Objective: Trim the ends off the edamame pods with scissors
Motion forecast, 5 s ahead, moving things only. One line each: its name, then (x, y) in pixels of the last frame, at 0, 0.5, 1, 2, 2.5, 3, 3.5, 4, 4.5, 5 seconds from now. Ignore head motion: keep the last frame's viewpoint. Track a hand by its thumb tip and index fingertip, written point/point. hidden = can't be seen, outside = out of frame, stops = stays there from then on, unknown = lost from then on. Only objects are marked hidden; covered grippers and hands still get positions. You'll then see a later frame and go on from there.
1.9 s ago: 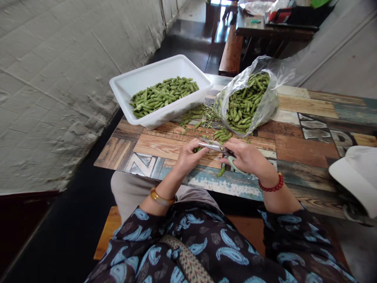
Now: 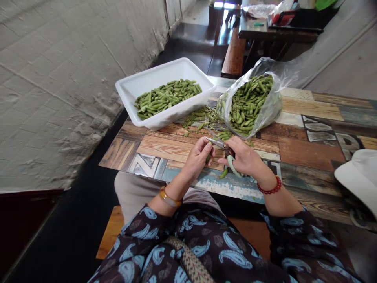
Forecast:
scissors with pale green handles: (226, 149) (226, 149) (236, 139) (242, 138) (236, 137) (237, 135) (229, 145) stops
handful of edamame pods: (209, 153) (205, 152) (192, 140) hidden hidden hidden hidden hidden hidden hidden
green edamame pod: (224, 173) (224, 173) (224, 173) (225, 171) (217, 132) (218, 119) (211, 130) (211, 127) (211, 132) (211, 131)
left hand: (214, 143)/(212, 147) (211, 142)/(209, 141) (199, 126)/(193, 131) (228, 175)/(223, 171) (222, 134)/(219, 132) (223, 126)/(222, 125) (221, 135)/(219, 136) (219, 132)/(216, 131) (220, 135)/(216, 131) (220, 136)/(213, 132)
right hand: (220, 159)/(224, 152) (221, 157)/(228, 156) (226, 147)/(231, 147) (231, 142)/(233, 140) (227, 144)/(229, 136) (227, 147)/(229, 138) (224, 151)/(225, 145) (225, 151)/(226, 140) (223, 152)/(224, 141) (222, 153)/(224, 144)

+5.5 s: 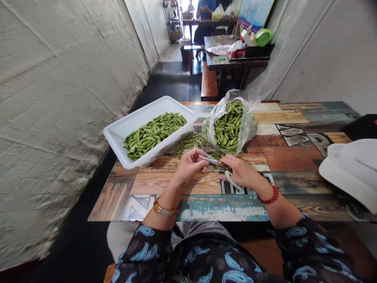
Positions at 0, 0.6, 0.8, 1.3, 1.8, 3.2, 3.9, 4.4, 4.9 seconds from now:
scissors with pale green handles: (222, 165) (222, 167) (222, 166) (223, 161) (222, 164) (238, 152) (229, 156) (223, 162) (221, 163)
handful of edamame pods: hidden hidden hidden hidden hidden (213, 157) (203, 156) (200, 159) (201, 159)
left hand: (211, 163)/(205, 158) (210, 164)/(207, 167) (209, 163)/(205, 164) (202, 155)/(197, 154) (210, 160)/(208, 158) (213, 158)/(213, 159) (208, 156)/(208, 155) (211, 162)/(212, 160) (213, 162)/(214, 164)
right hand: (219, 176)/(219, 168) (220, 174)/(223, 173) (220, 173)/(223, 171) (220, 171)/(220, 163) (218, 172)/(218, 164) (227, 157)/(229, 154) (224, 164)/(222, 152) (220, 173)/(216, 159) (219, 175)/(214, 161)

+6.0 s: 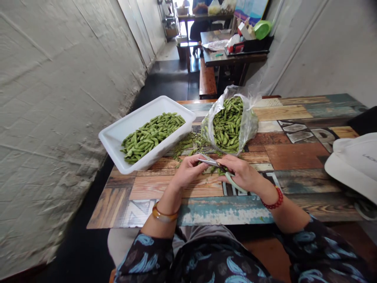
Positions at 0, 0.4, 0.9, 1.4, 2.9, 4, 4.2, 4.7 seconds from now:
scissors with pale green handles: (220, 167) (221, 168) (223, 161) (222, 164) (219, 165) (230, 154) (227, 158) (225, 159)
handful of edamame pods: (200, 163) (199, 162) (198, 155) (198, 160) (198, 161) hidden hidden hidden
handful of edamame pods: (213, 170) (213, 170) (213, 170) (213, 170) (213, 170) (213, 170) (217, 164) (201, 157)
left hand: (211, 163)/(212, 165) (211, 164)/(212, 164) (204, 157)/(202, 158) (210, 162)/(212, 163) (210, 161)/(210, 165) (211, 164)/(213, 166) (215, 168)/(216, 168) (208, 158)/(203, 158)
right hand: (218, 178)/(213, 165) (220, 177)/(214, 165) (219, 172)/(217, 159) (220, 176)/(214, 162) (218, 175)/(213, 162) (224, 162)/(224, 151) (222, 165)/(220, 154) (222, 169)/(219, 157)

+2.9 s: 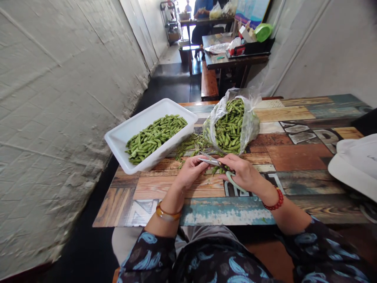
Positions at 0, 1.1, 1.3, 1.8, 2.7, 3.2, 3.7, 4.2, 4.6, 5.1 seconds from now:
scissors with pale green handles: (221, 166) (232, 155) (229, 159) (227, 161) (224, 167) (228, 162) (224, 164) (225, 164) (228, 159) (235, 156)
handful of edamame pods: (216, 170) (216, 170) (220, 165) (204, 158) (203, 163) (198, 156) (199, 159) (203, 161) (201, 160) hidden
left hand: (212, 162)/(213, 166) (213, 166)/(215, 168) (217, 169)/(219, 169) (210, 160)/(206, 159) (215, 163)/(215, 164) (203, 154)/(197, 154) (207, 157)/(201, 157) (209, 160)/(204, 160) (198, 152)/(197, 155) (228, 169)/(227, 168)
right hand: (220, 176)/(216, 164) (226, 163)/(226, 152) (224, 167)/(222, 155) (224, 170)/(221, 158) (222, 176)/(217, 165) (223, 171)/(222, 159) (220, 176)/(218, 162) (221, 174)/(218, 161) (224, 169)/(222, 157) (228, 163)/(228, 152)

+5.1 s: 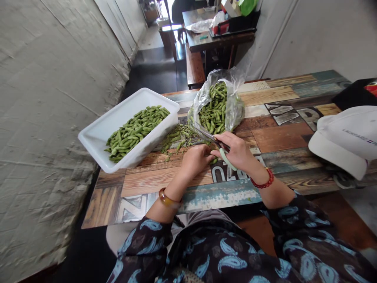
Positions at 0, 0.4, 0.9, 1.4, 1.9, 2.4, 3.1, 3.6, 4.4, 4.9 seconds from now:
scissors with pale green handles: (219, 144) (217, 146) (217, 144) (211, 152) (210, 151) (209, 153) (212, 148) (211, 150) (214, 147) (211, 150)
handful of edamame pods: (212, 158) (196, 155) (196, 150) (195, 158) (187, 152) (188, 153) (184, 147) (186, 148) (191, 152) (181, 149)
left hand: (214, 157)/(213, 156) (200, 158)/(203, 157) (199, 155)/(199, 153) (207, 160)/(203, 163) (196, 148)/(200, 154) (201, 152)/(205, 152) (186, 143)/(184, 145) (192, 146)/(190, 148) (197, 154)/(197, 154) (192, 146)/(192, 149)
right hand: (211, 152)/(211, 140) (211, 153)/(209, 142) (210, 153)/(210, 141) (205, 160)/(202, 150) (206, 165)/(204, 150) (206, 165)/(203, 152) (208, 161)/(206, 147) (206, 162)/(204, 149) (208, 157)/(207, 145) (207, 162)/(204, 148)

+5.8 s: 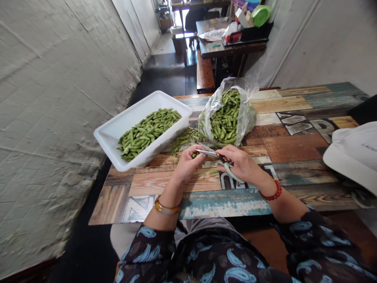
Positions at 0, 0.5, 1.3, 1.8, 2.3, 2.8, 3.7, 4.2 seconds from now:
scissors with pale green handles: (220, 156) (220, 157) (220, 157) (221, 154) (220, 155) (220, 158) (229, 148) (223, 154)
green edamame pod: (213, 171) (213, 171) (213, 171) (213, 171) (213, 171) (213, 171) (216, 169) (198, 152)
left hand: (208, 153)/(205, 154) (209, 154)/(207, 156) (211, 155)/(210, 157) (204, 151)/(199, 150) (209, 153)/(203, 154) (205, 152)/(201, 152) (217, 172)/(216, 173) (206, 153)/(204, 151)
right hand: (216, 169)/(213, 155) (216, 169)/(213, 155) (218, 168)/(214, 157) (216, 168)/(215, 153) (215, 169)/(213, 153) (215, 169)/(213, 155) (221, 157)/(222, 145) (218, 165)/(217, 152)

